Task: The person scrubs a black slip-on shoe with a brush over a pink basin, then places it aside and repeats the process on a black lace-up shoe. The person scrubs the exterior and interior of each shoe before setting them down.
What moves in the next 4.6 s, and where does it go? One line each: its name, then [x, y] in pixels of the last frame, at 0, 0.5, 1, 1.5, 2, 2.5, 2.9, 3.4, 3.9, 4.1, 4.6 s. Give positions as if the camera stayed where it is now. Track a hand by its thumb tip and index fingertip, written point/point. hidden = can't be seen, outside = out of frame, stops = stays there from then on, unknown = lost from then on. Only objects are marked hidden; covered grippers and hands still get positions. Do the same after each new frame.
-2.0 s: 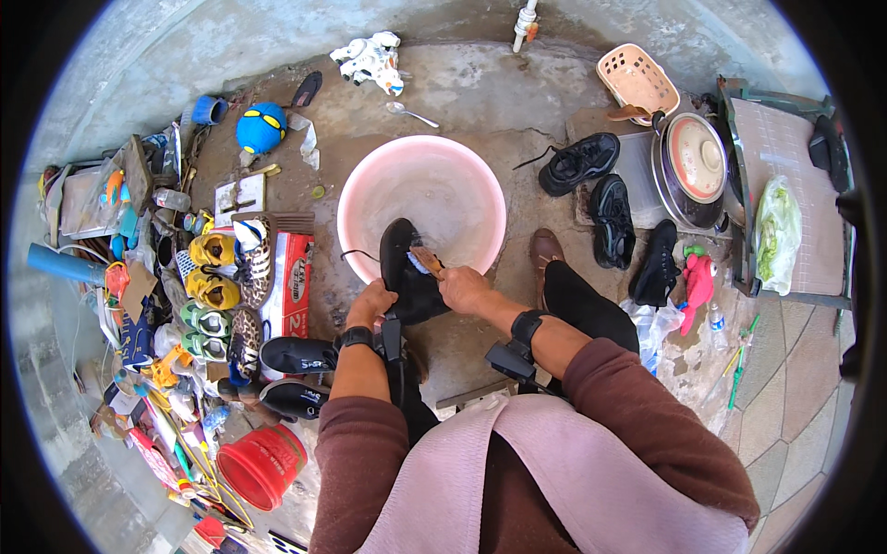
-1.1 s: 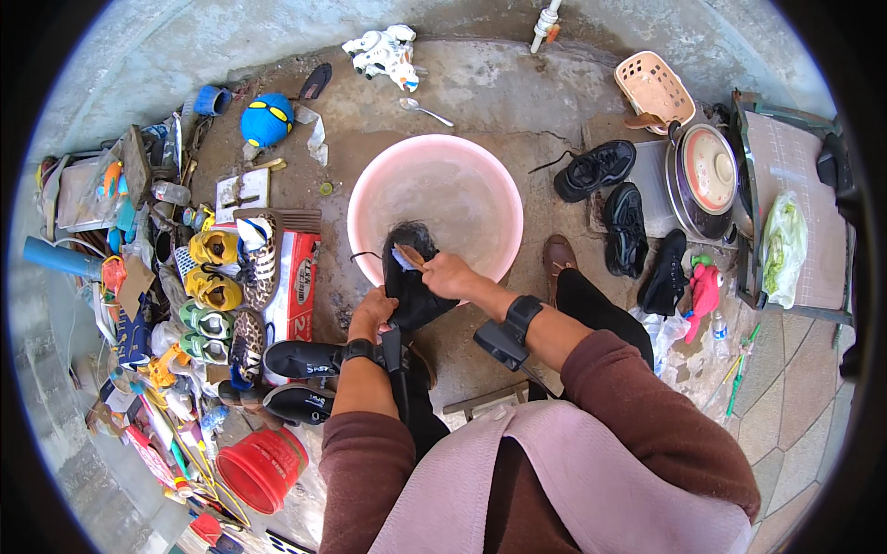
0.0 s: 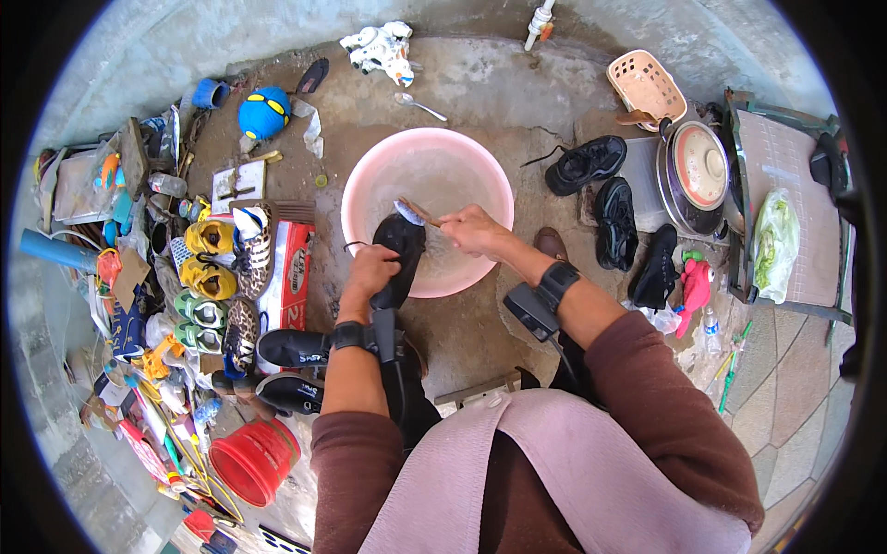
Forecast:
black lace-up shoe: [398, 256] [401, 260] [406, 261] [400, 253] [406, 250] [405, 249] [429, 237] [437, 233] [424, 223] [423, 218] [400, 220]
wooden scrub brush: [420, 215] [398, 261] [457, 239] [412, 272] [465, 238] [429, 250] [451, 198] [465, 213] [457, 206] [454, 195] [474, 192]
left hand: [394, 263]/[395, 253] [379, 277]/[378, 271] [391, 287]/[380, 287] [379, 281]/[372, 277] [395, 269]/[388, 265] [399, 266]/[397, 255] [429, 269]/[439, 238] [422, 226]/[442, 240] [398, 233]/[412, 226] [408, 230]/[418, 218] [390, 235]/[392, 223]
right hand: [448, 228]/[440, 228] [430, 281]/[424, 269] [466, 245]/[462, 242] [446, 292]/[436, 279] [468, 244]/[471, 256] [450, 282]/[447, 268] [442, 223]/[457, 202] [456, 257]/[468, 224] [452, 253]/[450, 233] [452, 243]/[447, 224] [477, 221]/[478, 221]

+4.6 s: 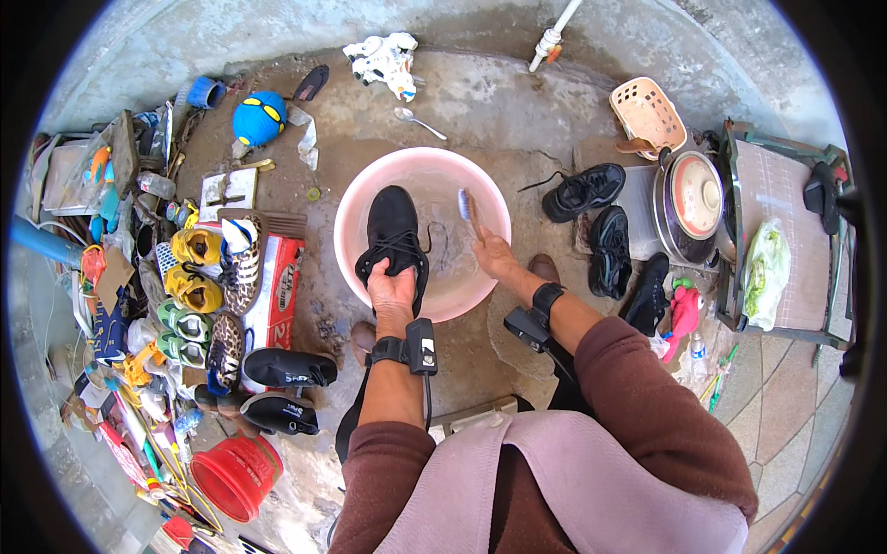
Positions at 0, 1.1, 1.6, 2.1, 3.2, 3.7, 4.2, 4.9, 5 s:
black lace-up shoe: [394, 241] [403, 244] [402, 243] [407, 247] [405, 247] [414, 222] [411, 216] [349, 254] [349, 255]
wooden scrub brush: [471, 216] [415, 234] [442, 234] [470, 230] [441, 249] [434, 210] [445, 229] [442, 245] [461, 248]
left hand: [383, 257]/[386, 244] [405, 258]/[397, 244] [392, 243]/[395, 241] [385, 231]/[401, 240] [382, 241]/[389, 241] [395, 216]/[402, 210] [374, 223]/[383, 217] [306, 277]/[314, 268] [306, 278]/[314, 270]
right hand: [472, 246]/[473, 246] [449, 259]/[443, 247] [463, 249]/[456, 241] [476, 240]/[472, 238] [487, 280]/[471, 261] [463, 257]/[456, 234] [494, 277]/[475, 249] [449, 271]/[446, 267] [459, 265]/[456, 259]

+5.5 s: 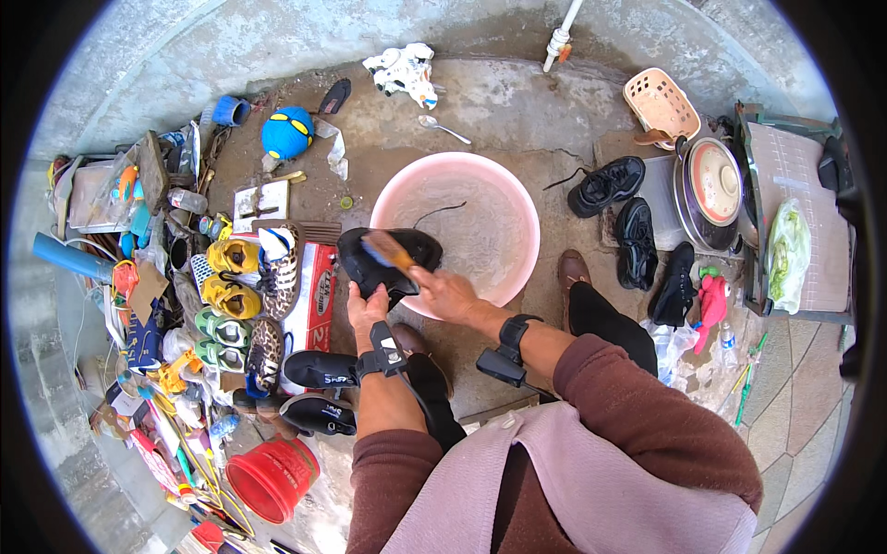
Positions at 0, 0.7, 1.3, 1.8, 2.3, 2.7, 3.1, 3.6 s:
black lace-up shoe: [385, 259] [392, 254] [396, 255] [400, 246] [397, 249] [395, 246] [394, 249] [402, 238]
wooden scrub brush: [392, 253] [395, 268] [454, 270] [386, 255] [466, 237] [458, 250] [454, 257] [487, 239]
left hand: [345, 282]/[353, 274] [353, 262]/[366, 266] [378, 269]/[383, 274] [372, 264]/[387, 247] [367, 263]/[382, 246] [372, 254]/[380, 246] [420, 256]/[414, 271] [401, 235]/[408, 246]
right hand: [428, 289]/[418, 271] [420, 303]/[413, 289] [473, 295]/[466, 284] [425, 285]/[411, 270] [485, 261]/[481, 255] [466, 276]/[462, 264] [466, 275]/[461, 268] [496, 257]/[494, 250]

